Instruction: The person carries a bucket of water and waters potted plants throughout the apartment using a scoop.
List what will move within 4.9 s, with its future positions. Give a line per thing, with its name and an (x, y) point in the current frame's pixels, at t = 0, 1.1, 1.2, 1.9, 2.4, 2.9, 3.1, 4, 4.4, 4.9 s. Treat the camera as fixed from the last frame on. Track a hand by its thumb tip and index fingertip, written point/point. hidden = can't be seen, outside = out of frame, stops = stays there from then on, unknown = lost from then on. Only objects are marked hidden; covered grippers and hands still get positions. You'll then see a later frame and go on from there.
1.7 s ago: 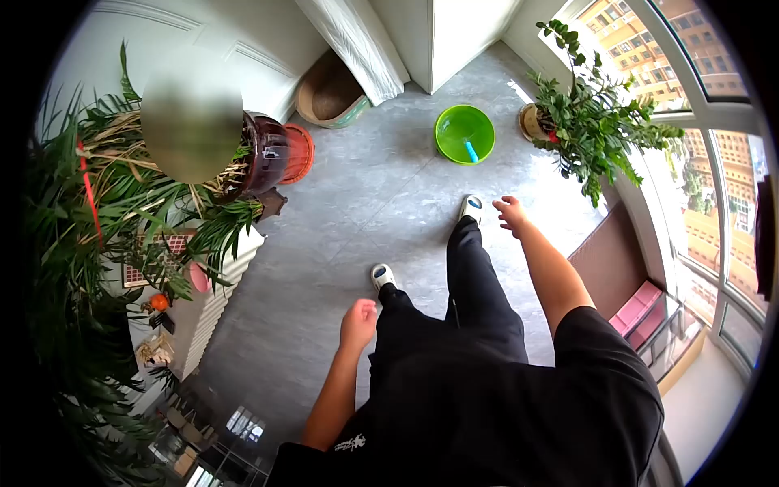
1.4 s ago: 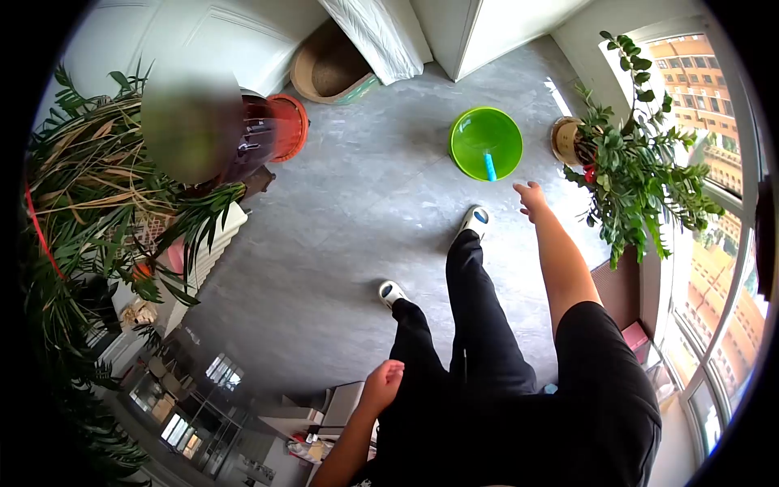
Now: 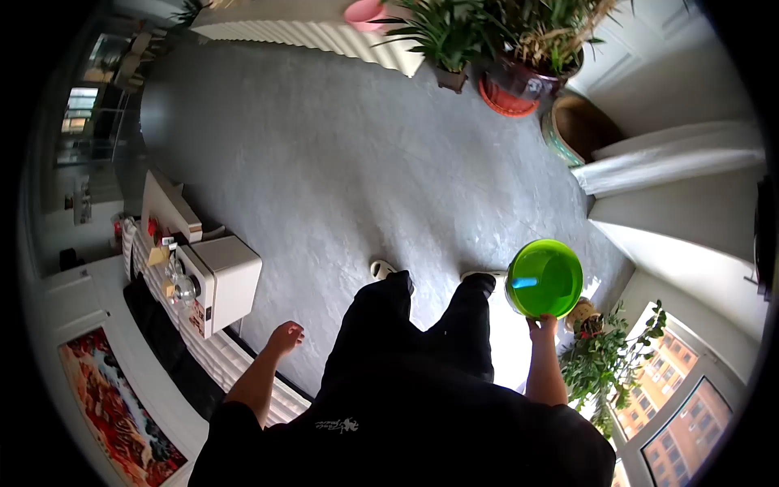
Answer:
green plastic bucket: (543, 279) (252, 60) (248, 51) (181, 44) (168, 45) (162, 42) (160, 38) (172, 22) (187, 25) (196, 28)
clear scoop with blue handle: (536, 281) (248, 47) (245, 39) (183, 40) (168, 42) (161, 40) (159, 36) (170, 20) (184, 22) (196, 33)
left hand: (316, 308)/(317, 310) (215, 258)/(220, 261) (206, 246)/(211, 249) (159, 146)/(159, 147) (133, 127)/(133, 130) (133, 113)/(135, 114) (130, 105)/(131, 106) (146, 39)/(148, 38) (175, 21)/(178, 18) (189, 31)/(191, 29)
right hand: (558, 297)/(558, 294) (243, 71)/(244, 63) (237, 54)/(241, 53) (173, 46)/(177, 44) (162, 46)/(165, 46) (157, 43)/(161, 43) (156, 38)/(159, 37) (168, 25)/(172, 24) (185, 25)/(189, 25) (196, 27)/(200, 27)

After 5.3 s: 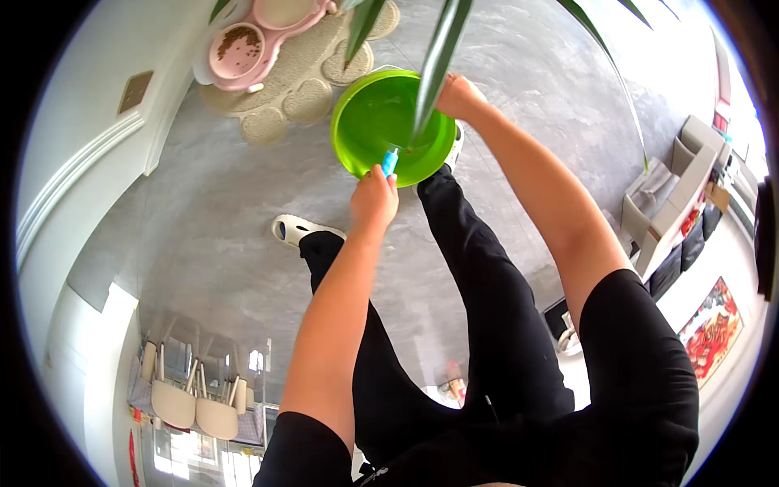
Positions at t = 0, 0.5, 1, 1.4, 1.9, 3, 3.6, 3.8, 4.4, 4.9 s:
clear scoop with blue handle: (393, 149) (391, 161) (397, 126) (395, 137) (468, 127) outside outside stops
left hand: (394, 174)/(381, 174) (400, 185)/(392, 171) (381, 242)/(378, 229) (368, 250)/(366, 238) (401, 171)/(398, 154) (431, 190)/(453, 155) (407, 197)/(432, 163) (409, 193)/(437, 158) (413, 182)/(438, 150) (416, 182)/(440, 150)
right hand: (436, 88)/(431, 73) (385, 159)/(386, 165) (413, 147)/(415, 140) (425, 168)/(424, 149) (493, 172)/(493, 155) outside (410, 6)/outside outside outside (407, 2)/outside

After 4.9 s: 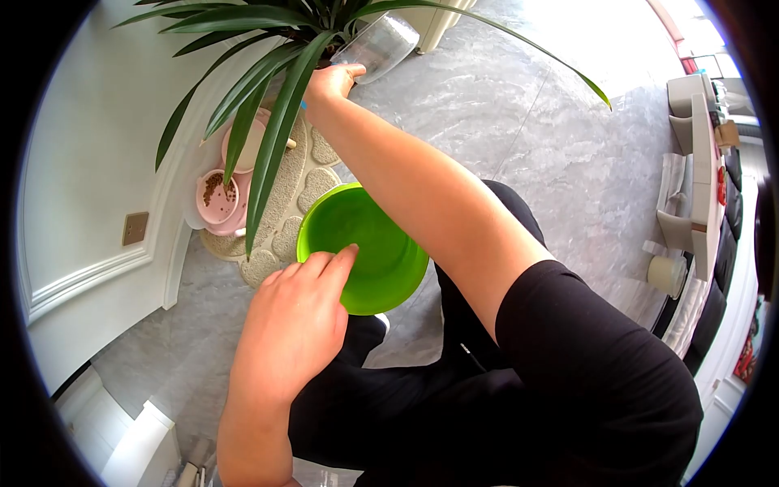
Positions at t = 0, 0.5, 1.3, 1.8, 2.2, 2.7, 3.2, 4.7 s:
clear scoop with blue handle: (370, 52) (369, 52) (381, 81) (317, 113) (306, 98) (309, 77) (313, 69) (315, 60)
left hand: (327, 295)/(349, 251) (330, 292)/(352, 250) (335, 232)/(327, 189) (351, 234)/(337, 199) (334, 250)/(326, 210) (331, 263)/(324, 224) (327, 264)/(320, 225) (323, 258)/(316, 220)
right hand: (328, 113)/(337, 98) (324, 106)/(339, 92) (354, 104)/(372, 102) (330, 136)/(333, 139) (321, 101)/(328, 110) (330, 80)/(334, 83) (336, 70)/(336, 74) (337, 55)/(331, 61)

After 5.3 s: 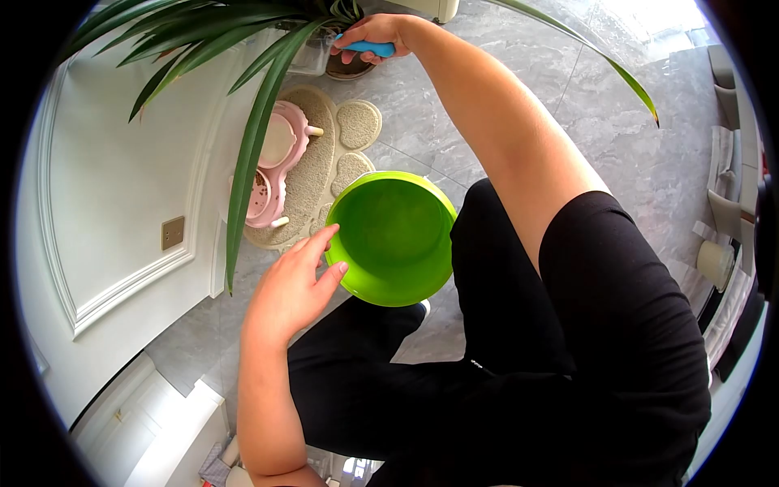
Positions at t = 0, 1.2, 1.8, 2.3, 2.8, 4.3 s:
clear scoop with blue handle: (316, 52) (296, 87) (305, 63) (295, 85) (307, 62) (294, 113)
left hand: (339, 267)/(332, 225) (345, 271)/(338, 229) (341, 273)/(333, 233) (337, 274)/(330, 232) (337, 274)/(330, 232) (316, 268)/(313, 239)
right hand: (336, 43)/(336, 50) (311, 94)/(312, 94) (323, 62)/(324, 65) (310, 87)/(312, 86) (324, 60)/(323, 62) (353, 108)/(345, 104)

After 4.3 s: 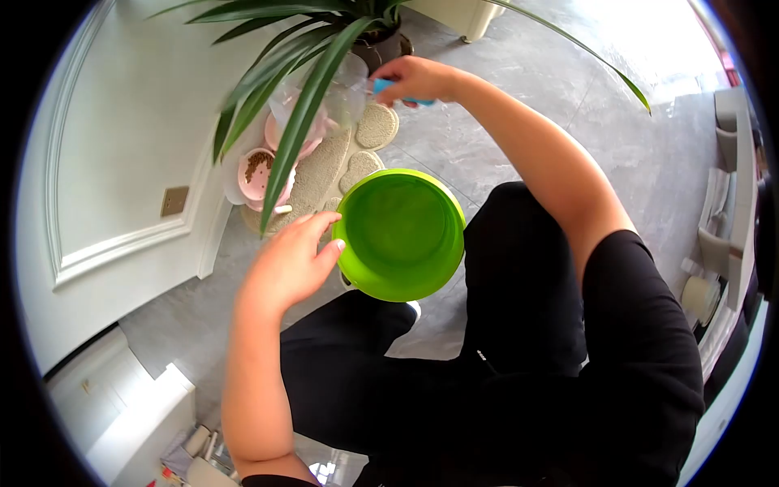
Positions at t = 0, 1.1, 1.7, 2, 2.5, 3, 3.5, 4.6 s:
clear scoop with blue handle: (336, 94) (389, 229) (398, 237) (414, 207) (376, 100) (368, 65) (364, 62) (371, 55)
left hand: (336, 240)/(335, 213) (318, 211)/(316, 206) (332, 205)/(331, 191) (314, 189)/(311, 168) (315, 210)/(306, 181) (306, 230)/(302, 200) stops
right hand: (393, 100)/(384, 96) (434, 224)/(423, 217) (452, 229)/(442, 215) (477, 196)/(467, 174) (423, 89)/(430, 95) (396, 60)/(402, 68) (393, 52)/(395, 61) (397, 45)/(398, 55)

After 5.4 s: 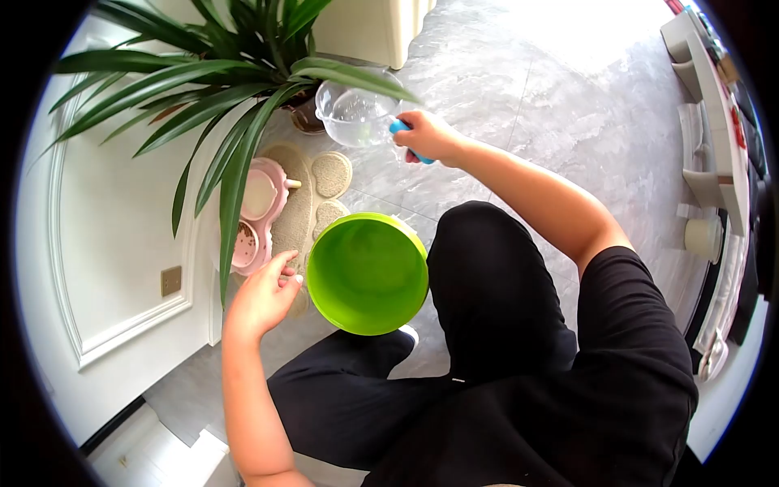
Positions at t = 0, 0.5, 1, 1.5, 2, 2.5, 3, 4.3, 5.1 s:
clear scoop with blue handle: (364, 113) (387, 80) (363, 65) (341, 58) (337, 58) (350, 84) (411, 124) (375, 268) (365, 266)
left hand: (298, 278)/(293, 252) (366, 32)/(369, 31) (297, 66)/(292, 58) (285, 81)/(285, 71) (287, 80)/(286, 77) (294, 75)/(291, 73) (329, 74)/(325, 67) (312, 239)/(329, 240) (309, 265)/(319, 268)
right hand: (397, 137)/(395, 137) (377, 110)/(386, 105) (349, 97)/(365, 86) (322, 98)/(340, 82) (319, 97)/(334, 82) (330, 106)/(350, 99) (416, 157)/(417, 152) (420, 263)/(410, 256) (376, 227)/(376, 206)

